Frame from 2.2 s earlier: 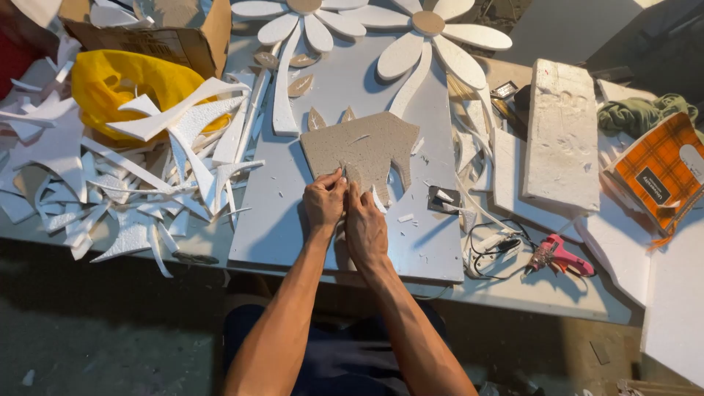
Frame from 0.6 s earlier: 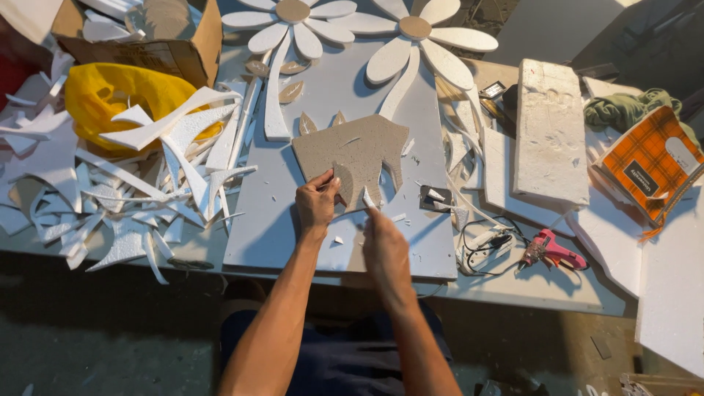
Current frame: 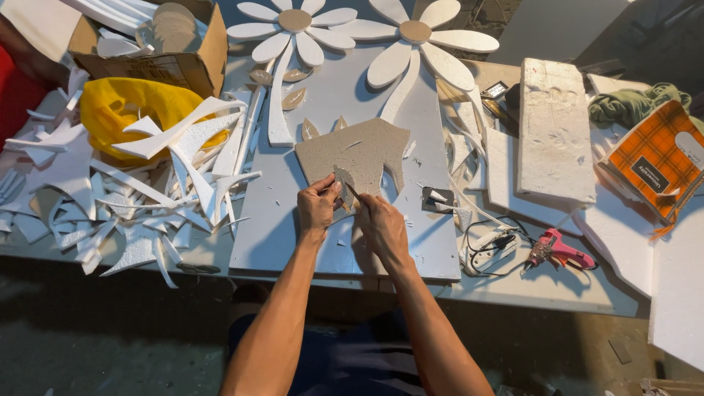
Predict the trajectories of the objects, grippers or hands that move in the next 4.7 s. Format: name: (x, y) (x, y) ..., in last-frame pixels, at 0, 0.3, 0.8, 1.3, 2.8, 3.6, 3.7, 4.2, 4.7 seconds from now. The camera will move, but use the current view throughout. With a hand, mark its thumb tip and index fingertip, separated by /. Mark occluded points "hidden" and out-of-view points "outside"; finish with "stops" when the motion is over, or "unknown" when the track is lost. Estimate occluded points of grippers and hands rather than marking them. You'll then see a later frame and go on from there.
yellow-handled craft knife: (359, 198) (356, 198) (352, 187) (352, 179) (358, 195) hidden hidden hidden hidden
right hand: (362, 207)/(356, 201) (365, 209)/(357, 203) (338, 198)/(343, 198) (343, 190)/(346, 195) (360, 197)/(357, 209) (354, 204)/(355, 195) (353, 205)/(355, 196) (355, 210)/(356, 197) (355, 212)/(354, 203)

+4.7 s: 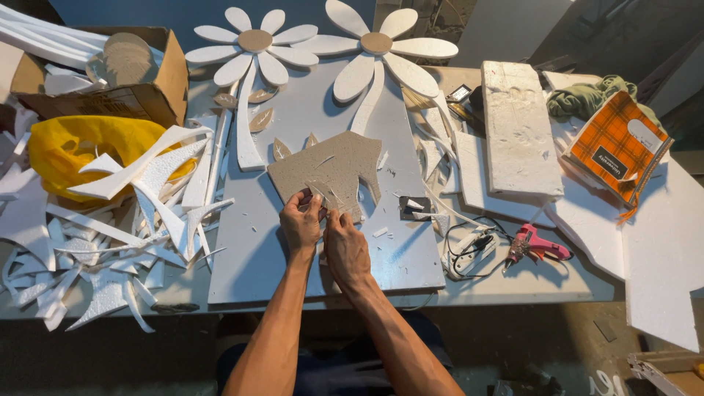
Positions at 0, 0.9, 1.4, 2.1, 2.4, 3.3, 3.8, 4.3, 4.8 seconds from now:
yellow-handled craft knife: hidden (354, 201) (345, 218) (345, 221) (344, 220) hidden hidden hidden (352, 205)
small tan foam leaf: (324, 194) (327, 199) (337, 200) stops
left hand: (319, 196)/(314, 193) (324, 196)/(317, 190) (330, 197)/(326, 191) stops
right hand: (334, 231)/(331, 221) (358, 211)/(351, 205) (347, 221)/(347, 229) (347, 226)/(351, 237) (348, 228)/(351, 240) (349, 244)/(345, 224) (344, 249)/(345, 229) (351, 243)/(351, 232) (328, 211)/(337, 214)

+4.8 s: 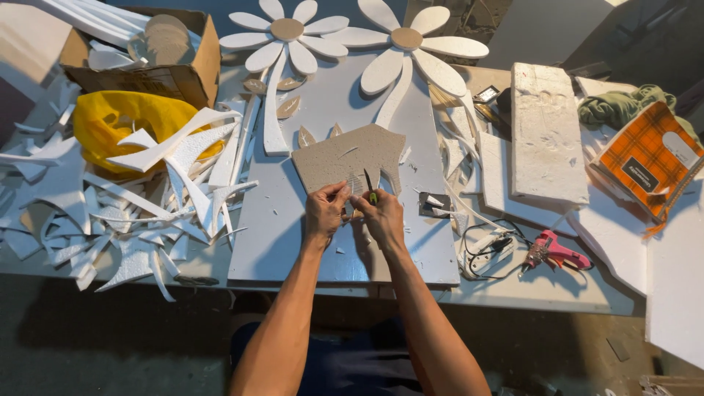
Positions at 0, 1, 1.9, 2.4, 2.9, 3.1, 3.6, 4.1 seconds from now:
yellow-handled craft knife: (372, 195) (365, 207) (363, 209) (365, 206) hidden hidden hidden hidden
right hand: (348, 199)/(356, 202) (367, 208)/(363, 214) (364, 211)/(360, 219) (363, 212)/(361, 210) (355, 219)/(357, 213) (356, 222)/(359, 212) (355, 226)/(359, 213) (355, 227)/(356, 225)

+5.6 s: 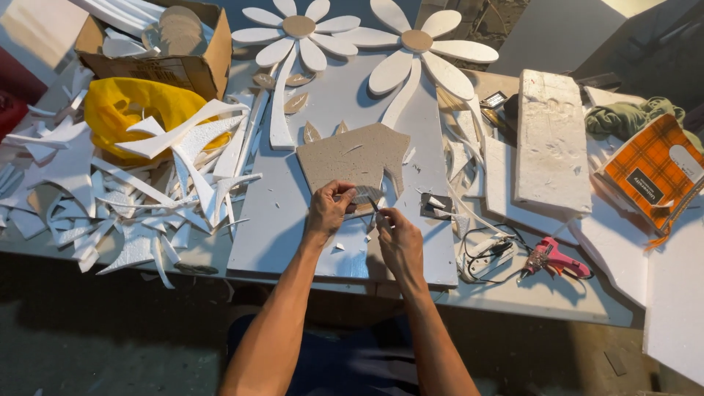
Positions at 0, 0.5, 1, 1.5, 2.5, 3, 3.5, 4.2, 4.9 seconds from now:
right hand: (379, 217)/(377, 211) (373, 217)/(370, 214) (373, 219)/(370, 214) (373, 223)/(371, 222) (371, 236)/(368, 217) (372, 238)/(369, 225) (360, 211)/(361, 207) (378, 213)/(375, 216) (375, 210)/(372, 214)

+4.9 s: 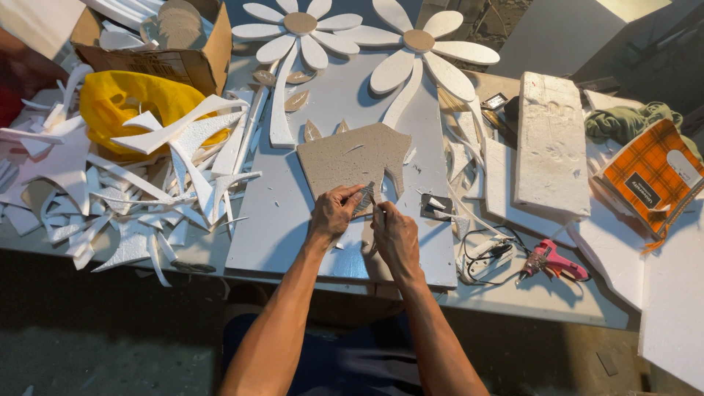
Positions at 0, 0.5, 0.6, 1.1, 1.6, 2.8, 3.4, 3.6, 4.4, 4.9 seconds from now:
yellow-handled craft knife: (377, 207) (376, 209) (376, 206) hidden hidden hidden (391, 189) (385, 193) (413, 191) (397, 223)
left hand: (361, 193)/(365, 185) (361, 193)/(366, 185) (360, 193)/(365, 185) (359, 191)/(360, 183) (359, 192)/(360, 185) (358, 192)/(358, 185) (356, 190)/(363, 184) (358, 193)/(367, 189) (366, 199)/(366, 198) (358, 189)/(337, 167)
right hand: (377, 209)/(373, 213) (377, 211)/(371, 217) (377, 208)/(371, 213) (377, 210)/(370, 217) (369, 219)/(370, 224) (373, 222)/(370, 221) (376, 193)/(380, 192) (357, 196)/(368, 193) (393, 196)/(392, 190) (379, 202)/(380, 200)

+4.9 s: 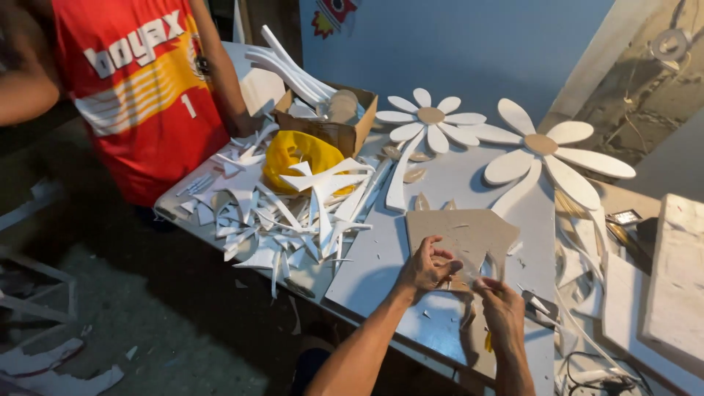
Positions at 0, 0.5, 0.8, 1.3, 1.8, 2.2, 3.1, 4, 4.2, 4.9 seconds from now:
yellow-handled craft knife: (491, 308) (486, 309) (508, 307) (513, 305) (517, 308) (519, 315) (494, 289) (459, 280) stops
left hand: (462, 262)/(442, 239) (451, 262)/(457, 259) (450, 257)/(456, 254) (453, 261)/(454, 258) (454, 263)/(454, 262) (454, 263)/(455, 261) (447, 258)/(450, 254) stops
right hand: (477, 282)/(476, 281) (472, 282)/(468, 288) (495, 290)/(490, 303) (488, 285)/(493, 276) (504, 284)/(499, 284) (516, 291)/(511, 305) (487, 288)/(492, 282) (458, 280)/(453, 285) stops

